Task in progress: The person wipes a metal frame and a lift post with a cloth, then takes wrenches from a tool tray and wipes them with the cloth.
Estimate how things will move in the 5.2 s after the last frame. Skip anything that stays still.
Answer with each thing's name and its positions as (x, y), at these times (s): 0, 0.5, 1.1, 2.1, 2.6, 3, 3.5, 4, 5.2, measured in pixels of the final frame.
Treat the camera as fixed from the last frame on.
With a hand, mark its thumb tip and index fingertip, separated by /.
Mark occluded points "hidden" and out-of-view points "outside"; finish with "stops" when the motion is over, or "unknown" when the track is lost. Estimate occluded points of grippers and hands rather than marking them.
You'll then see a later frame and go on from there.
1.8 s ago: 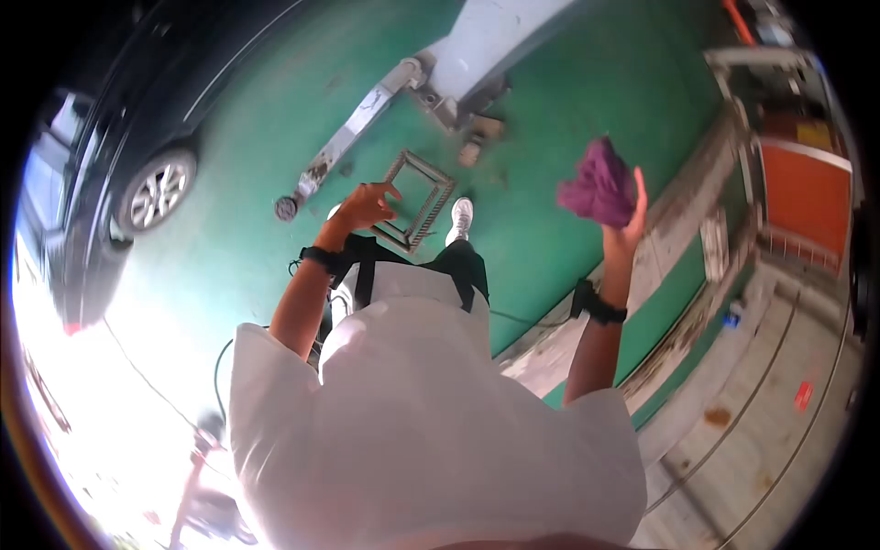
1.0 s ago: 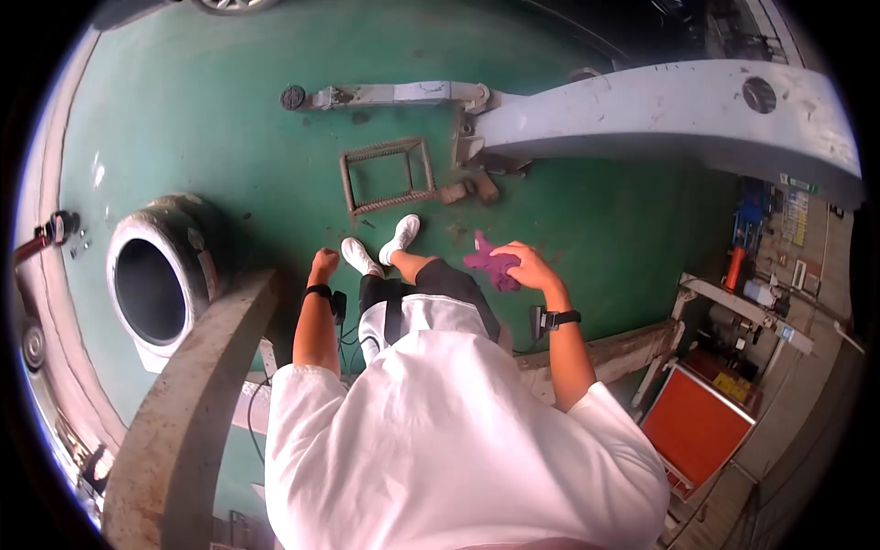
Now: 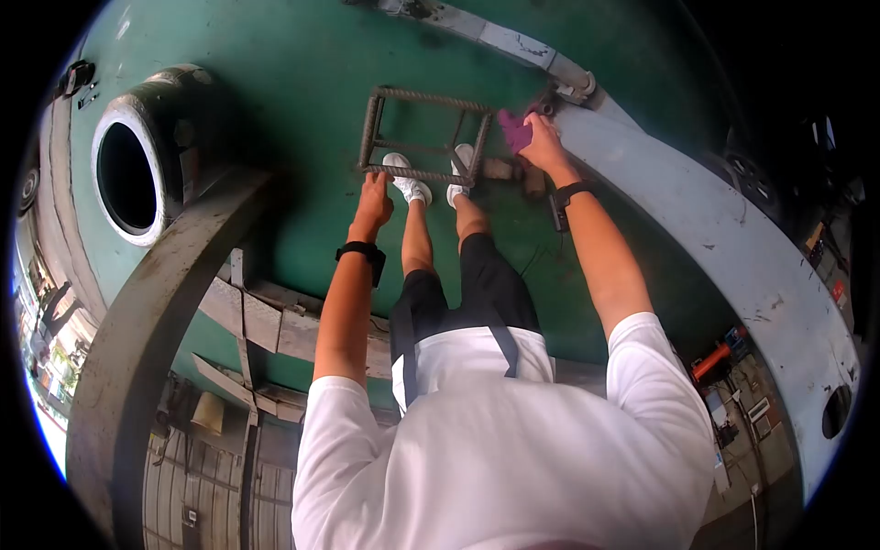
purple cloth: (516, 131) (462, 96) (443, 109) (395, 163) (470, 173) (434, 153) (450, 159) (444, 159) (494, 163)
left hand: (381, 196)/(391, 177) (368, 188)/(356, 160) (372, 171)/(359, 151) (362, 187)/(360, 153) (436, 200)/(438, 153) (398, 175)/(399, 158) (444, 186)/(453, 164) (426, 187)/(434, 164) (502, 199)/(502, 176)
right hand: (516, 141)/(526, 123) (456, 103)/(474, 85) (448, 126)/(443, 116) (403, 195)/(391, 169) (470, 191)/(476, 161) (475, 214)/(481, 222) (469, 228)/(484, 234) (489, 238)/(497, 256) (496, 162)/(495, 144)

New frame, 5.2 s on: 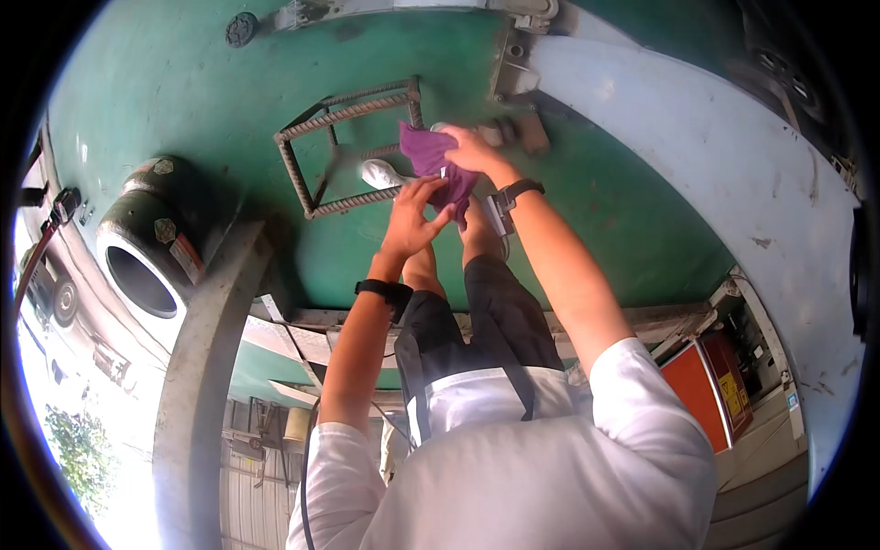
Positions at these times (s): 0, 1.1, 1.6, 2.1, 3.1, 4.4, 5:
purple cloth: (436, 161) (412, 171) (396, 116) (374, 101) (403, 99) (409, 138) (507, 332)
left hand: (451, 209)/(444, 179) (303, 195)/(297, 186) (303, 195)/(296, 188) (302, 196)/(296, 188) (306, 196)/(295, 187) (276, 236)/(276, 219) (383, 525)/(369, 510)
right hand: (445, 155)/(439, 131) (435, 181)/(423, 169) (400, 114)/(401, 83) (385, 123)/(373, 108) (430, 92)/(429, 88) (425, 147)/(424, 135) (501, 349)/(488, 338)

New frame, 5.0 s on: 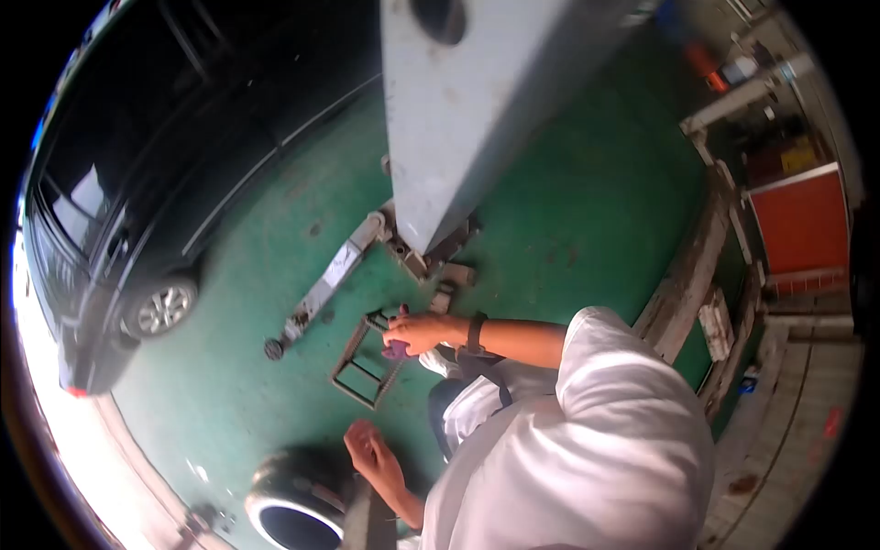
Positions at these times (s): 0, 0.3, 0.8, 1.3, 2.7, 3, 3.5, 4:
purple cloth: (397, 340) (448, 340) (614, 303) (708, 283) (755, 202) (754, 158) (764, 139) (757, 133)
left hand: (375, 431)/(365, 423) (456, 359)/(442, 330) (604, 297)/(606, 287) (696, 278)/(697, 267) (746, 186)/(741, 190) (762, 156)/(760, 158) (766, 137)/(766, 137) (754, 127)/(751, 128)
right hand: (408, 349)/(392, 346) (463, 355)/(448, 339) (624, 313)/(624, 296) (717, 294)/(720, 290) (766, 206)/(764, 204) (752, 178)/(749, 178) (762, 146)/(760, 143) (753, 132)/(757, 132)

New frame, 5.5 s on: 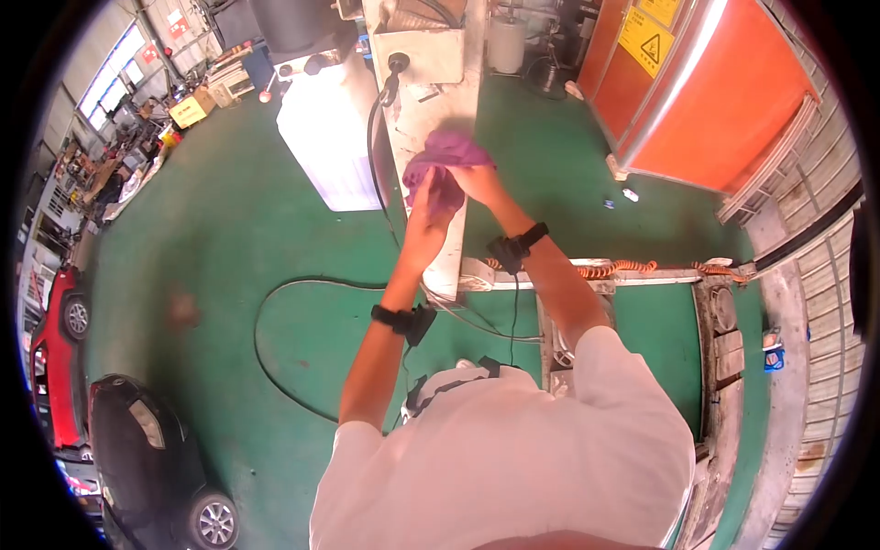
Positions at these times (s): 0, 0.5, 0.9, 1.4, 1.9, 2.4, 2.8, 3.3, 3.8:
purple cloth: (443, 168) (465, 187) (519, 159) (541, 135) (477, 169) (476, 162) (468, 242) (430, 173) (435, 202)
left hand: (450, 211)/(434, 169) (443, 200)/(436, 172) (504, 237)/(508, 194) (508, 225)/(510, 182) (464, 205)/(450, 171) (472, 232)/(479, 210) (450, 246)/(453, 253) (416, 209)/(406, 202) (434, 223)/(435, 216)
right hand: (439, 158)/(435, 141) (461, 172)/(463, 152) (528, 148)/(513, 128) (544, 122)/(540, 115) (482, 152)/(493, 159) (473, 158)/(479, 163) (474, 216)/(479, 219) (445, 142)/(450, 136) (443, 180)/(442, 176)

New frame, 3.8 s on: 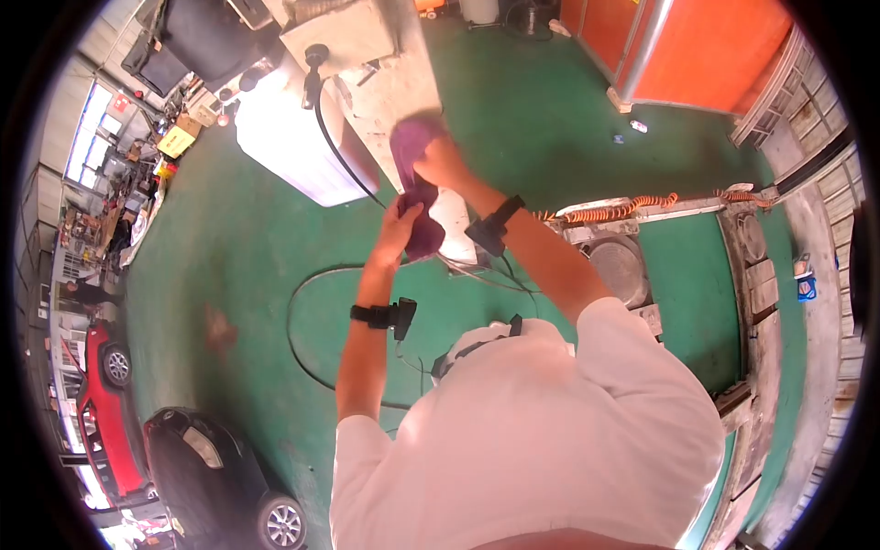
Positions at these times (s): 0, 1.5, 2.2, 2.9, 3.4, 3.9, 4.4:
purple cloth: (415, 181) (408, 127) (407, 252) (257, 266) (216, 206) (195, 176) (201, 160)
left hand: (419, 203)/(420, 195) (394, 165)/(388, 142) (384, 274)/(386, 260) (247, 292)/(238, 290) (213, 256)/(205, 250) (190, 217)/(185, 216) (188, 164)/(186, 165)
right hand: (418, 156)/(417, 152) (402, 124)/(399, 113) (417, 241)/(414, 239) (276, 261)/(270, 250) (225, 201)/(227, 190) (197, 164)/(205, 154) (218, 145)/(224, 135)

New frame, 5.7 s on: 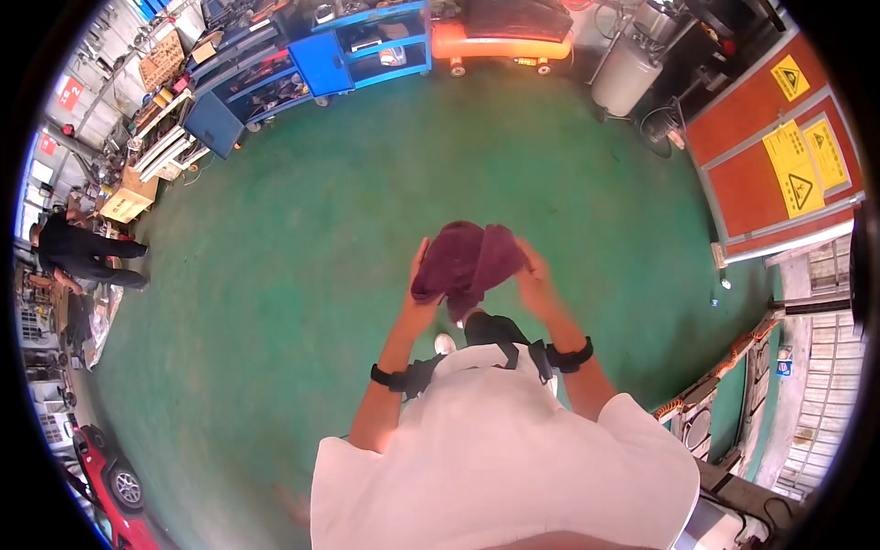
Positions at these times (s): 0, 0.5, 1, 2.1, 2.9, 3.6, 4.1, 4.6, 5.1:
purple cloth: (466, 263) (407, 90) (392, 19) outside outside outside outside outside (424, 7)
left hand: (456, 291)/(428, 241) (383, 108)/(371, 92) (390, 33)/(384, 21) outside outside (405, 6)/(400, 10) (413, 15)/(413, 20) (433, 7)/(427, 10) (429, 9)/(424, 15)
right hand: (503, 262)/(498, 238) (430, 100)/(422, 84) (391, 16)/(394, 8) outside outside outside outside outside (421, 1)/(423, 4)

